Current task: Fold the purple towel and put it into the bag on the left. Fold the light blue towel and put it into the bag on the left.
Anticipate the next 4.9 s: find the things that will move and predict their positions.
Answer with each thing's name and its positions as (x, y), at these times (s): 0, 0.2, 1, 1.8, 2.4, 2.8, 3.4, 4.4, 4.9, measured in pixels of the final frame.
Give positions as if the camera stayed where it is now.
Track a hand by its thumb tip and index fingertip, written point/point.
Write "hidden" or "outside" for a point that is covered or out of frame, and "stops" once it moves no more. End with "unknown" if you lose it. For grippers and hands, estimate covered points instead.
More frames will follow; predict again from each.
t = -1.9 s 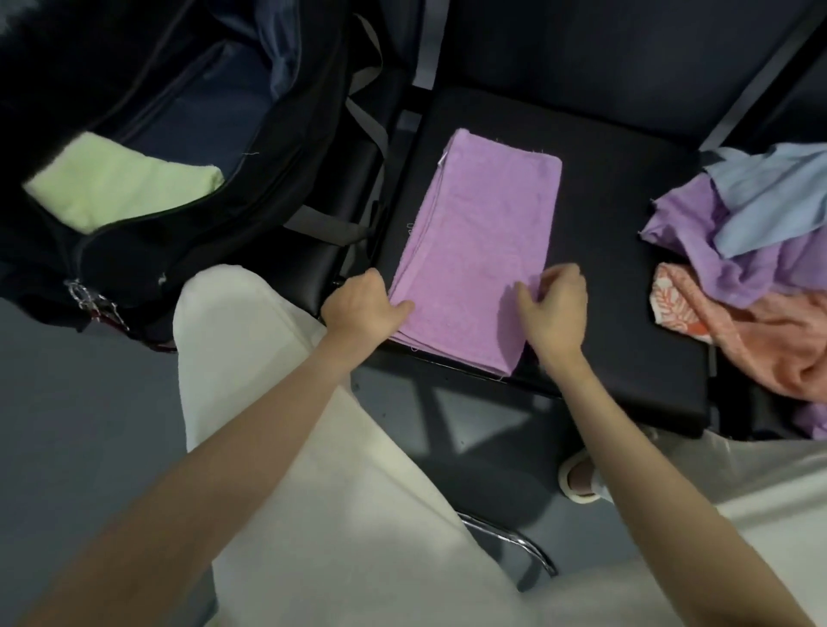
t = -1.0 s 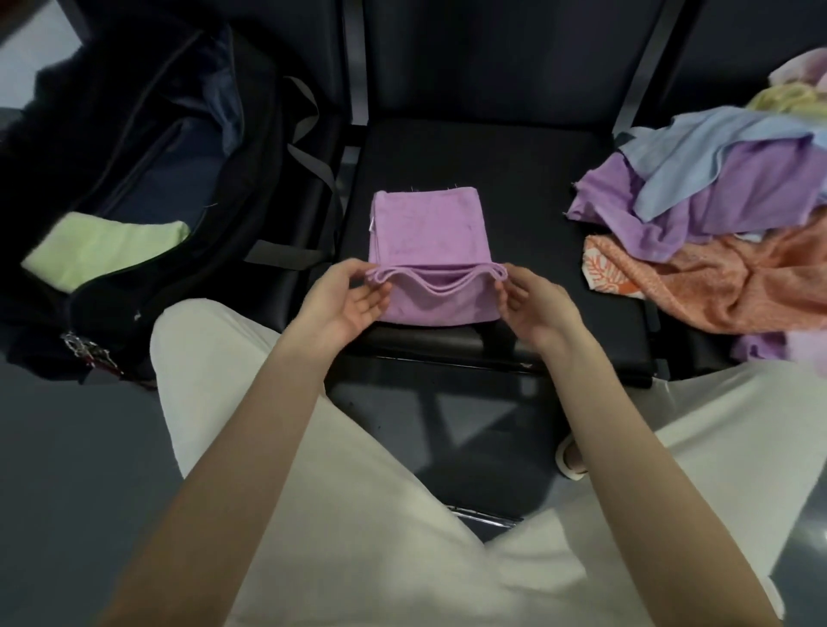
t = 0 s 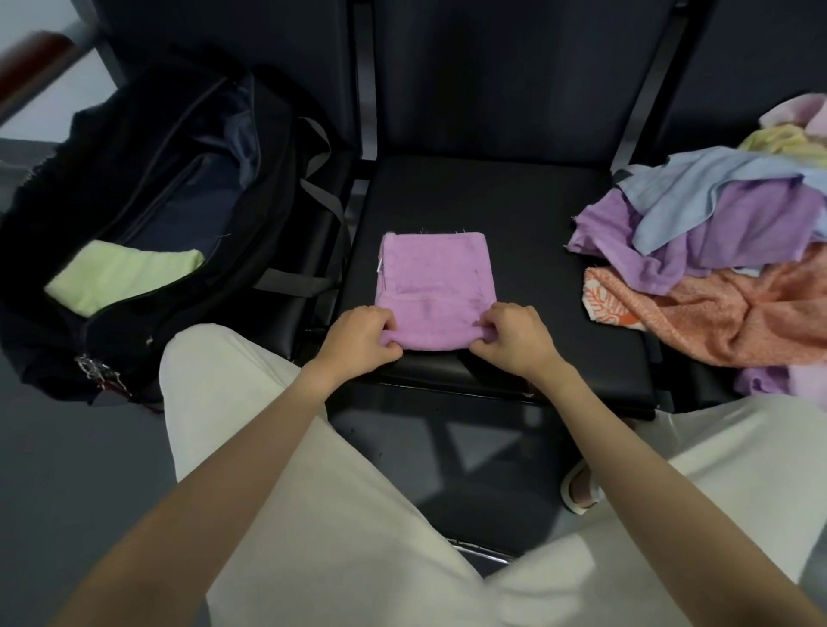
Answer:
purple towel: (435, 291) (443, 321) (447, 324) (211, 212) (164, 212) (191, 224) (177, 222) stops
light blue striped towel: (691, 189) (691, 189) (691, 189) (691, 189) (691, 189) (691, 189) (691, 189) (735, 178) (725, 135)
left hand: (392, 342)/(389, 335) (397, 356)/(395, 352) (407, 319)/(379, 317) (160, 203)/(147, 201) (128, 208)/(115, 205) (137, 200)/(134, 189) (460, 199)/(459, 178) (759, 179)/(748, 182) (784, 52)/(799, 60)
right hand: (482, 338)/(492, 340) (492, 352)/(515, 358) (487, 317)/(504, 320) (255, 210)/(268, 199) (206, 211)/(212, 199) (235, 204)/(236, 175) (581, 242)/(602, 210) (822, 219)/outside outside

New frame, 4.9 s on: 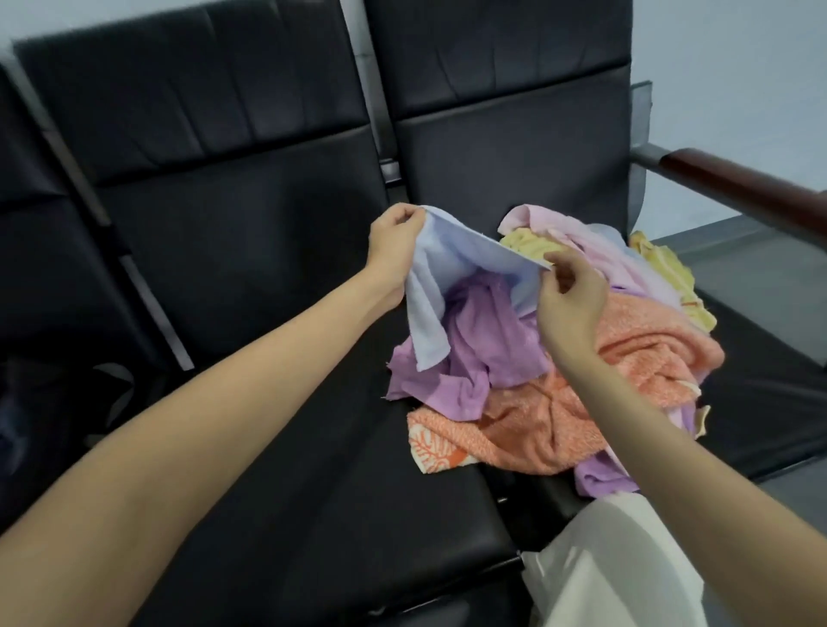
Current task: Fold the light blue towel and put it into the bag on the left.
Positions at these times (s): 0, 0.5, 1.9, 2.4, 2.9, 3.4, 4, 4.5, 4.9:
light blue striped towel: (459, 259) (322, 352) (331, 465) (329, 468) (335, 472) (310, 484) (307, 515) (223, 515) (153, 509)
left hand: (419, 218)/(432, 220) (228, 230)/(249, 230) (208, 522)/(211, 518) (263, 482)/(266, 479) (200, 458)/(198, 460) (140, 491)/(138, 495) (177, 543)/(180, 534) outside/(17, 462) outside
right hand: (551, 270)/(544, 255) (375, 328)/(410, 350) (414, 515)/(416, 498) (360, 481)/(360, 489) (273, 571)/(269, 569) (282, 580)/(283, 552) (362, 538)/(369, 527) (358, 438)/(360, 421) (301, 366)/(286, 348)

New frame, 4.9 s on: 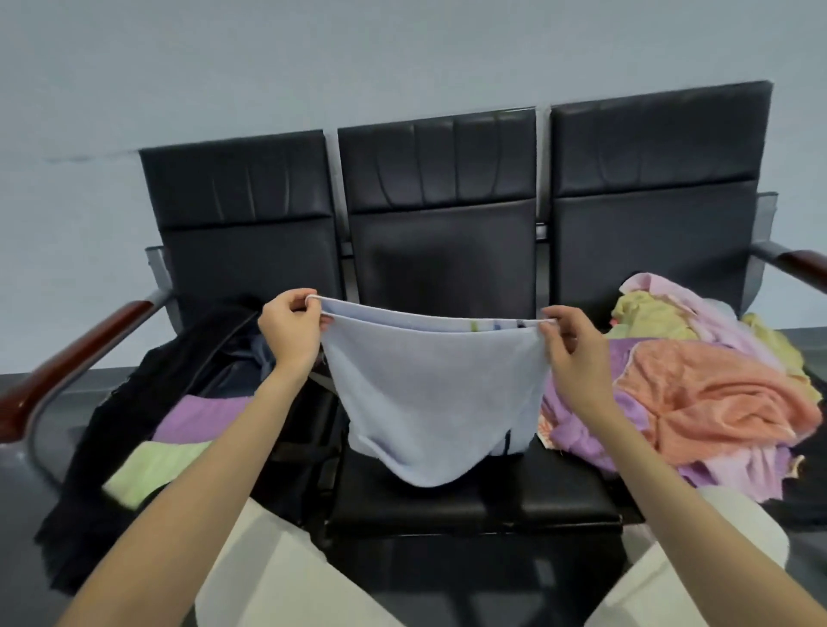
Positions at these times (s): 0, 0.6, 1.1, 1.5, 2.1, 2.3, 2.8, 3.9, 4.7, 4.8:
light blue striped towel: (433, 388) (414, 391) (414, 395) (415, 388) (447, 347) (450, 301) (449, 373) (443, 430) stops
left hand: (309, 300)/(316, 293) (288, 282)/(298, 272) (298, 282)/(311, 275) (295, 285)/(309, 280) (336, 259)/(350, 260) (346, 238)/(358, 239) (358, 406)/(366, 406) (385, 380)/(382, 383) (375, 357)/(378, 347) (383, 367)/(387, 355)
right hand: (546, 323)/(541, 312) (519, 354)/(499, 335) (512, 363)/(491, 348) (513, 349)/(519, 351) (538, 271)/(532, 277) (539, 245)/(536, 250) (531, 394)/(530, 397) (451, 400)/(456, 397) (448, 397)/(451, 395) (459, 391)/(455, 390)

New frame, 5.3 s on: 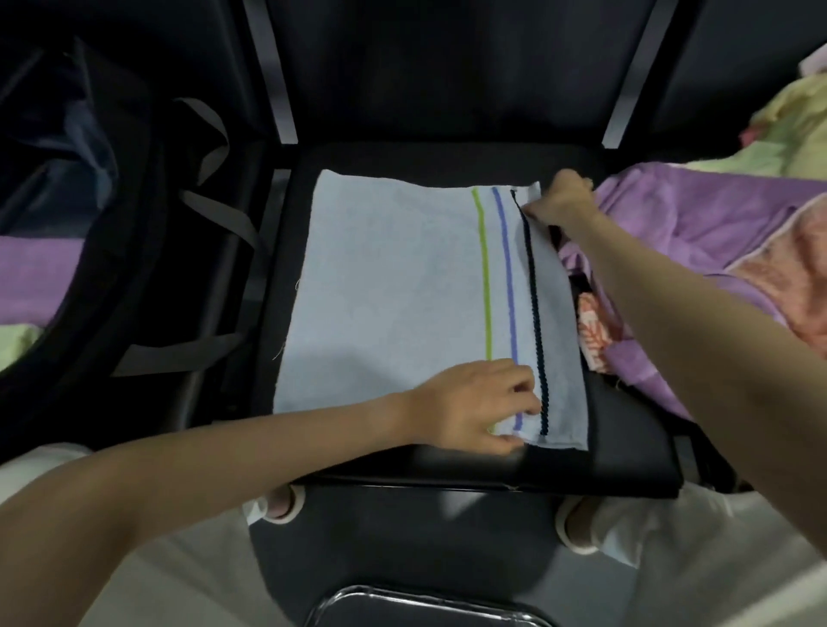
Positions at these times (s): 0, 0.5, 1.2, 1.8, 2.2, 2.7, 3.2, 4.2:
light blue striped towel: (426, 308) (426, 310) (428, 309) (419, 312) (420, 312) (435, 296) (416, 307) (370, 309)
left hand: (519, 435)/(522, 407) (512, 434)/(518, 417) (514, 439)/(524, 415) (512, 439)/(523, 417) (527, 447)/(514, 419) (559, 419)/(562, 411) (441, 390)/(430, 385) (296, 393)/(272, 404)
right hand: (524, 207)/(548, 197) (503, 210)/(500, 206) (516, 181)/(521, 191) (430, 255)/(444, 247) (474, 208)/(481, 215) (565, 182)/(575, 198) (489, 121)/(495, 130) (417, 348)/(449, 327)

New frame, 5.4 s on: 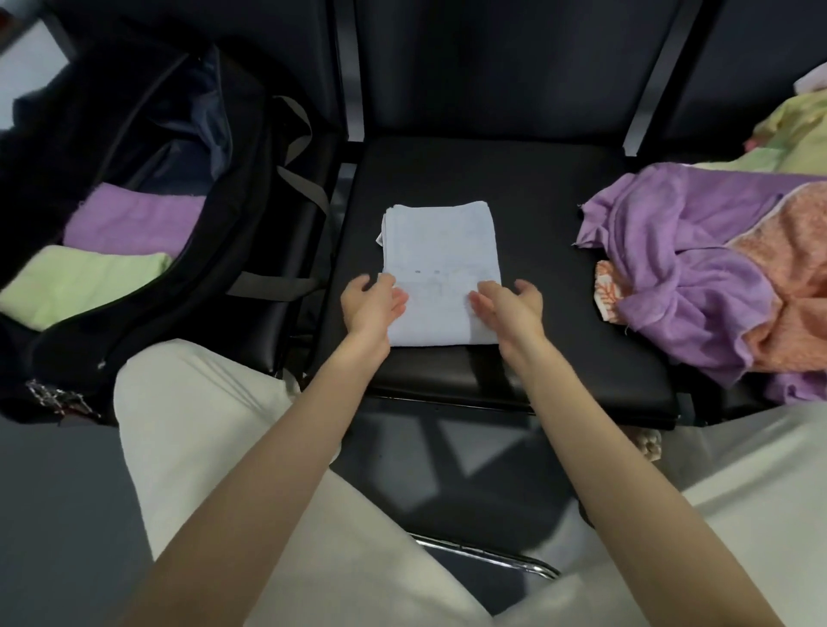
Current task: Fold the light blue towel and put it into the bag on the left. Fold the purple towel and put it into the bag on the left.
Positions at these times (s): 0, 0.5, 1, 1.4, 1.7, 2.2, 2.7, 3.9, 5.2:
light blue striped towel: (441, 274) (439, 274) (449, 317) (447, 304) (444, 305) (307, 232) (115, 186) (135, 211) (135, 211)
purple towel: (672, 274) (672, 274) (672, 274) (672, 274) (672, 274) (672, 274) (672, 274) (672, 274) (533, 259)
left hand: (392, 282)/(388, 279) (389, 341)/(398, 323) (398, 319)/(401, 306) (404, 274)/(376, 251) (412, 305)/(383, 311) (269, 218)/(245, 215) (82, 175)/(46, 169) (517, 200)/(511, 167) (422, 265)/(419, 256)
right hand: (481, 286)/(506, 284) (487, 341)/(483, 317) (500, 309)/(507, 328) (491, 289)/(513, 276) (485, 301)/(499, 309) (344, 233)/(364, 235) (161, 191)/(182, 186) (679, 227)/(698, 196) (564, 344)/(554, 324)

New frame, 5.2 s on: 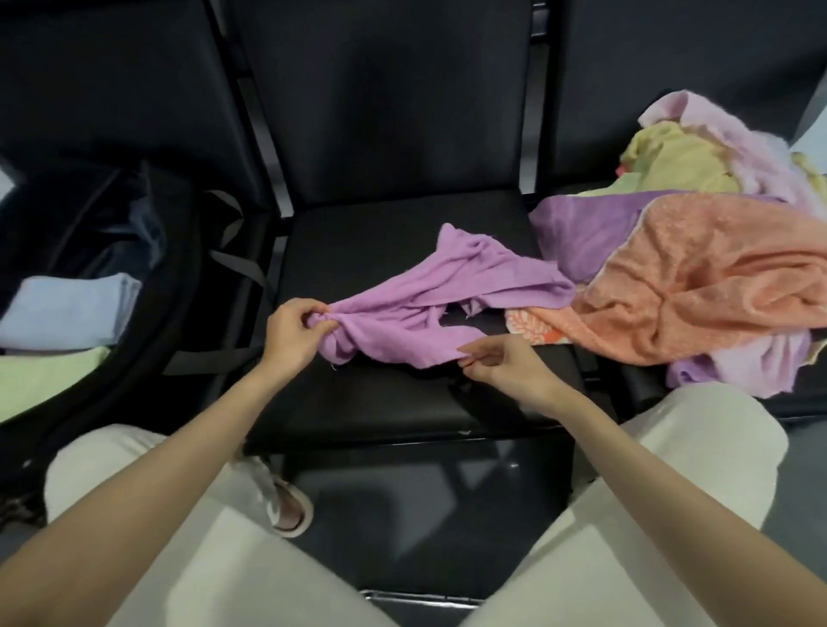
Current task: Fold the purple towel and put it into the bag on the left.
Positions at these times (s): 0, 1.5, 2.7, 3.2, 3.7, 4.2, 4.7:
purple towel: (433, 300) (408, 335) (389, 329) (407, 344) (421, 341) (430, 341) (431, 342)
left hand: (336, 322)/(332, 315) (302, 254)/(309, 255) (271, 289)/(277, 290) (298, 327)/(299, 306) (388, 301)/(390, 297) (397, 292)/(399, 297) (490, 304)/(499, 302)
right hand: (470, 372)/(461, 355) (562, 316)/(563, 302) (449, 355)/(472, 368) (500, 340)/(502, 338) (519, 344)/(519, 344) (543, 339)/(521, 332) (512, 314)/(519, 305)

